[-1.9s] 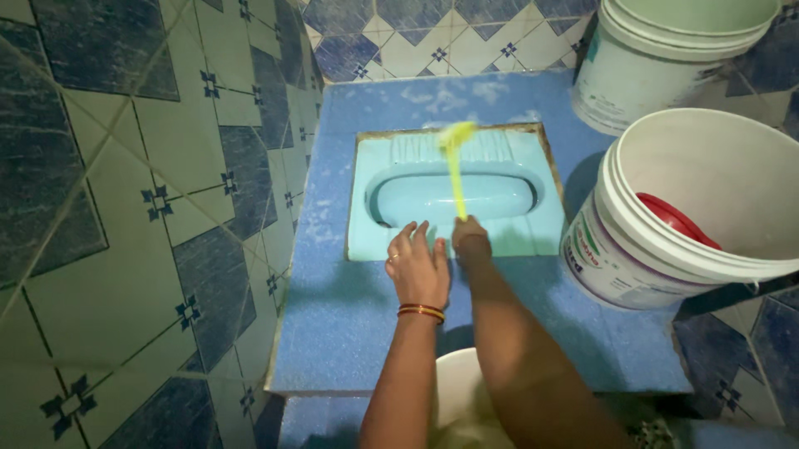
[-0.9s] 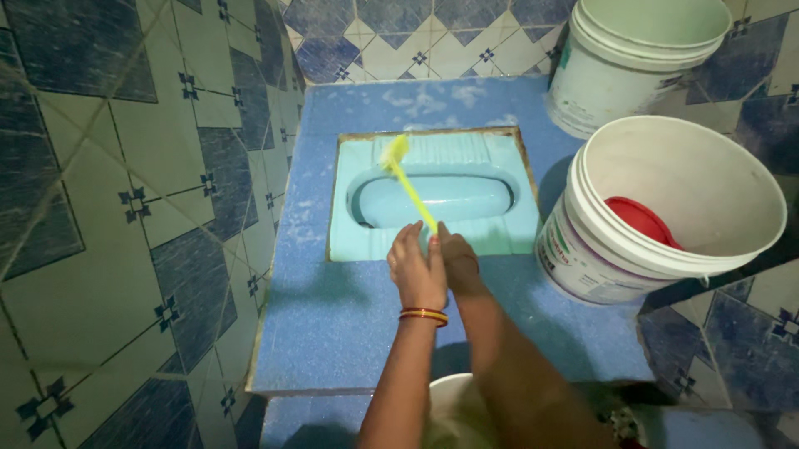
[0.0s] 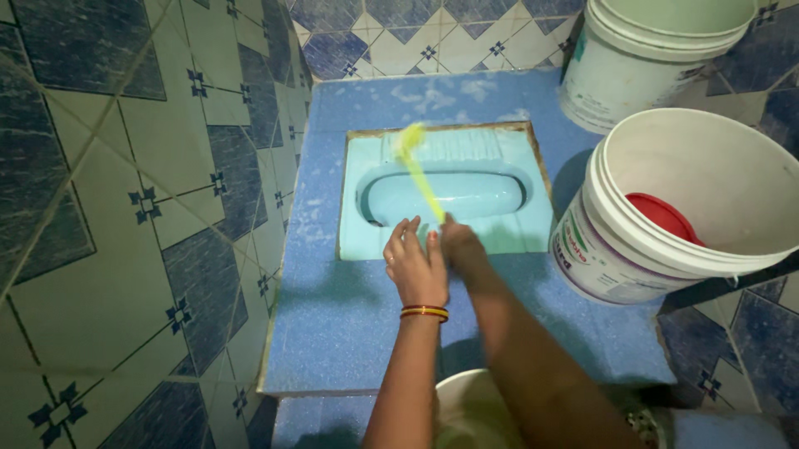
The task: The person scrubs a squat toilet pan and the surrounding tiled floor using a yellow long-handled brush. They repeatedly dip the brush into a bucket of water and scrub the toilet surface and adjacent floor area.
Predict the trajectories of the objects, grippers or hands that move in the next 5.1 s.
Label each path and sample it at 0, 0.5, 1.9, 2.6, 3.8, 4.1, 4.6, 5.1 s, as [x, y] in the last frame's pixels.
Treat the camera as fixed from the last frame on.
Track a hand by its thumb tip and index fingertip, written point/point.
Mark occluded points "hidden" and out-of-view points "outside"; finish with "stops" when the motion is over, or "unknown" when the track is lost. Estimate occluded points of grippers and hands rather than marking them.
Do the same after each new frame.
yellow long-handled toilet brush: [423, 182] [454, 174] [449, 168] [457, 163] [525, 175] [520, 156] [529, 217] [549, 207]
left hand: [433, 235]/[416, 220] [436, 237]/[419, 220] [429, 238]/[412, 220] [433, 240]/[417, 220] [458, 254]/[445, 241] stops
right hand: [444, 229]/[450, 224] [460, 217]/[464, 217] [471, 204]/[474, 206] [479, 199]/[485, 199] [541, 214]/[542, 206] [548, 205]/[550, 198] [562, 275]/[563, 268] [570, 269]/[571, 249]

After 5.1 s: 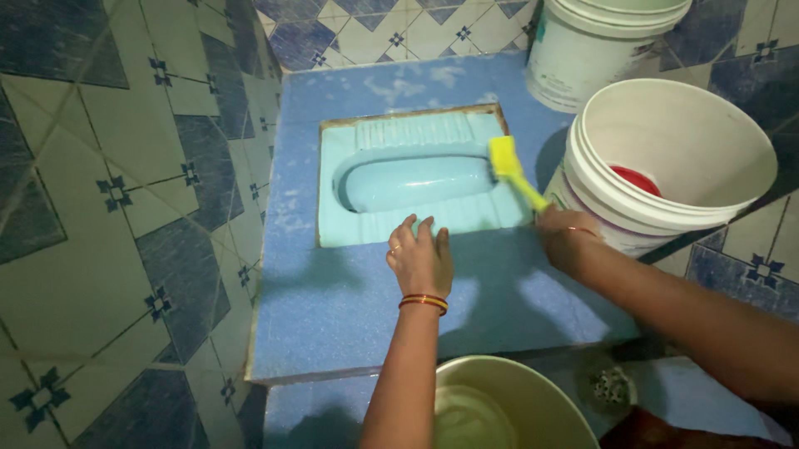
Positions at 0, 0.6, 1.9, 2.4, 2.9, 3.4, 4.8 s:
yellow long-handled toilet brush: [523, 185] [429, 255] [477, 156] [437, 159] [389, 170] [395, 169] [347, 171]
left hand: [443, 233]/[429, 220] [409, 224]/[391, 210] [393, 215]/[379, 201] [408, 218]/[393, 201] stops
right hand: [545, 242]/[545, 223] [463, 275]/[456, 256] [474, 194]/[480, 200] [454, 199]/[459, 203] [428, 214]/[431, 213] [430, 207]/[437, 206] [382, 205]/[387, 215]

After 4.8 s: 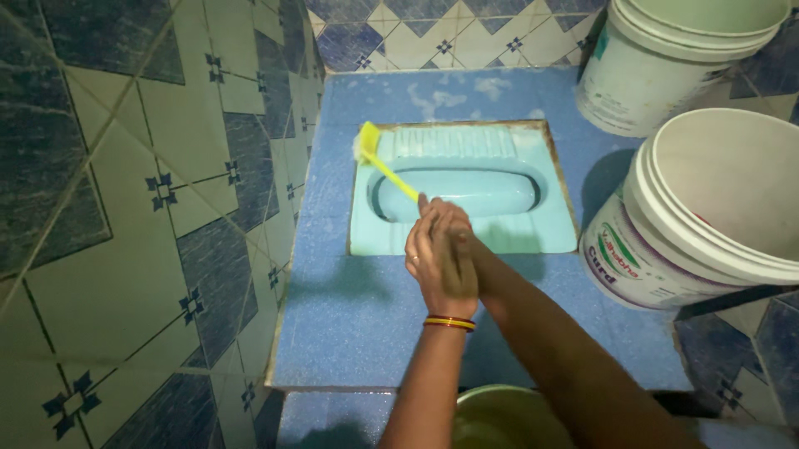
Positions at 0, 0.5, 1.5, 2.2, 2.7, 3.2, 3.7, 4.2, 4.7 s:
yellow long-handled toilet brush: [392, 176] [403, 167] [479, 171] [496, 157] [555, 148] [553, 154] [561, 166] [482, 164] [484, 170]
left hand: [465, 234]/[450, 213] [454, 233]/[444, 212] [457, 234]/[446, 212] [468, 236]/[457, 217] [473, 235]/[463, 216] [475, 240]/[467, 220] [477, 240]/[469, 221] [472, 235]/[462, 219] [469, 234]/[460, 216]
right hand: [424, 215]/[428, 225] [440, 186]/[436, 181] [491, 212]/[495, 219] [531, 198]/[537, 189] [574, 175]/[569, 175] [588, 166]/[583, 163] [597, 183]/[586, 178] [499, 208]/[500, 200] [497, 211]/[490, 236]

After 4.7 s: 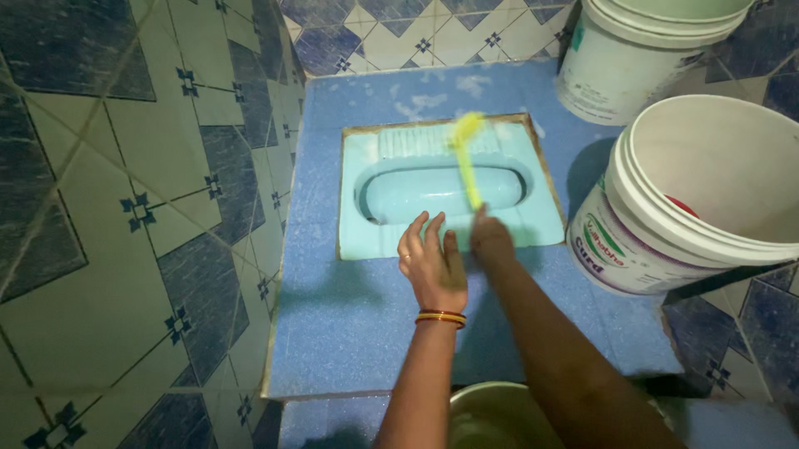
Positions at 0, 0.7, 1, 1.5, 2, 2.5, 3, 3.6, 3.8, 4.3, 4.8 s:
yellow long-handled toilet brush: [467, 168] [428, 166] [377, 196] [383, 174] [490, 173] [502, 177] [505, 175] [475, 170] [375, 182] [402, 218] [408, 204]
left hand: [452, 234]/[443, 217] [432, 234]/[424, 217] [424, 237]/[416, 220] [424, 236]/[403, 220] [439, 242]/[426, 226] [446, 244]/[433, 227] [456, 243]/[445, 225] [455, 244]/[443, 226] [445, 244]/[435, 225] [452, 243]/[436, 218] [452, 246]/[442, 221]
right hand: [482, 209]/[477, 234] [435, 218]/[444, 211] [413, 242]/[416, 224] [404, 207]/[406, 198] [481, 216]/[491, 213] [494, 215]/[497, 228] [496, 217]/[499, 225] [464, 223]/[472, 221] [403, 254]/[401, 247] [425, 235]/[427, 228] [433, 229]/[435, 226]

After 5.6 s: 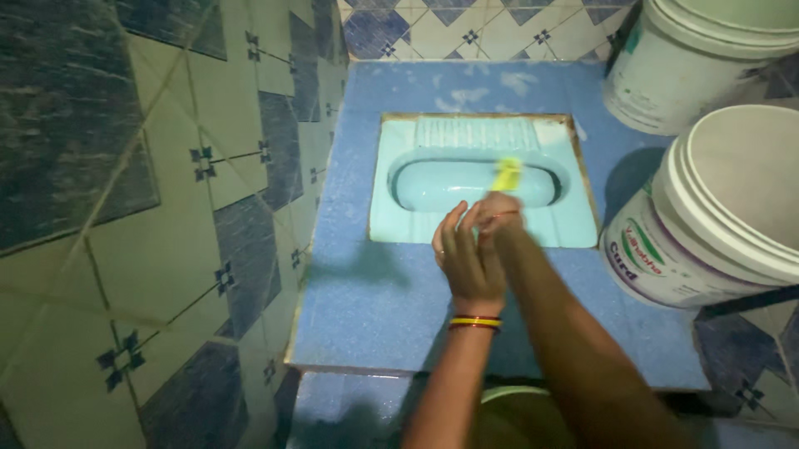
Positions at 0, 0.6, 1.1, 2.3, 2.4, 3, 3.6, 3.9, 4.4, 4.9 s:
yellow long-handled toilet brush: [504, 185] [547, 187] [449, 191] [507, 204] [501, 203] [547, 209] [556, 181] [524, 198] [562, 185] [545, 193]
right hand: [535, 208]/[537, 208] [573, 178]/[576, 178] [492, 190]/[500, 189] [517, 236]/[521, 238] [521, 234]/[527, 230] [562, 236]/[569, 235] [576, 159]/[581, 150] [537, 176]/[542, 174] [571, 172]/[567, 170] [507, 208]/[508, 199]

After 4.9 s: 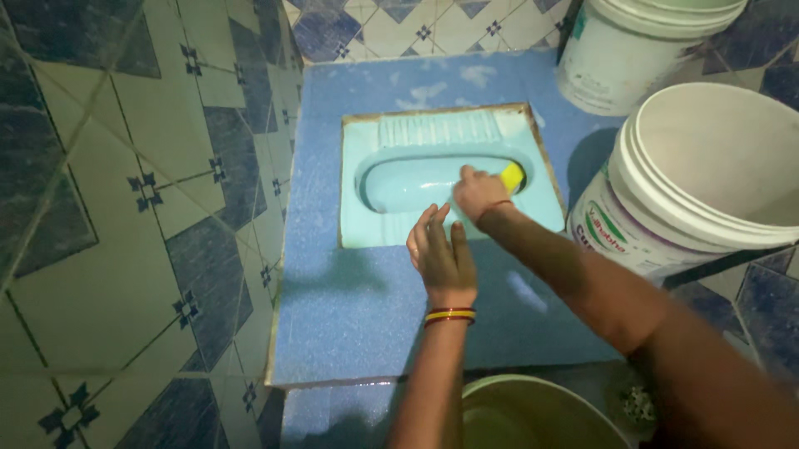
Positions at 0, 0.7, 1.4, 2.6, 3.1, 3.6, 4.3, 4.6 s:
yellow long-handled toilet brush: [507, 180] [500, 190] [521, 167] hidden [485, 167] [519, 153] [505, 172] [501, 186]
left hand: [459, 223]/[447, 207] [451, 221]/[441, 206] [446, 223]/[439, 208] stops
right hand: [472, 198]/[472, 189] [436, 196]/[446, 197] [472, 156]/[478, 158] [481, 154]/[487, 159] [554, 101]/[547, 106] [520, 124]/[511, 124] [458, 130]/[461, 137] [434, 206]/[437, 203]

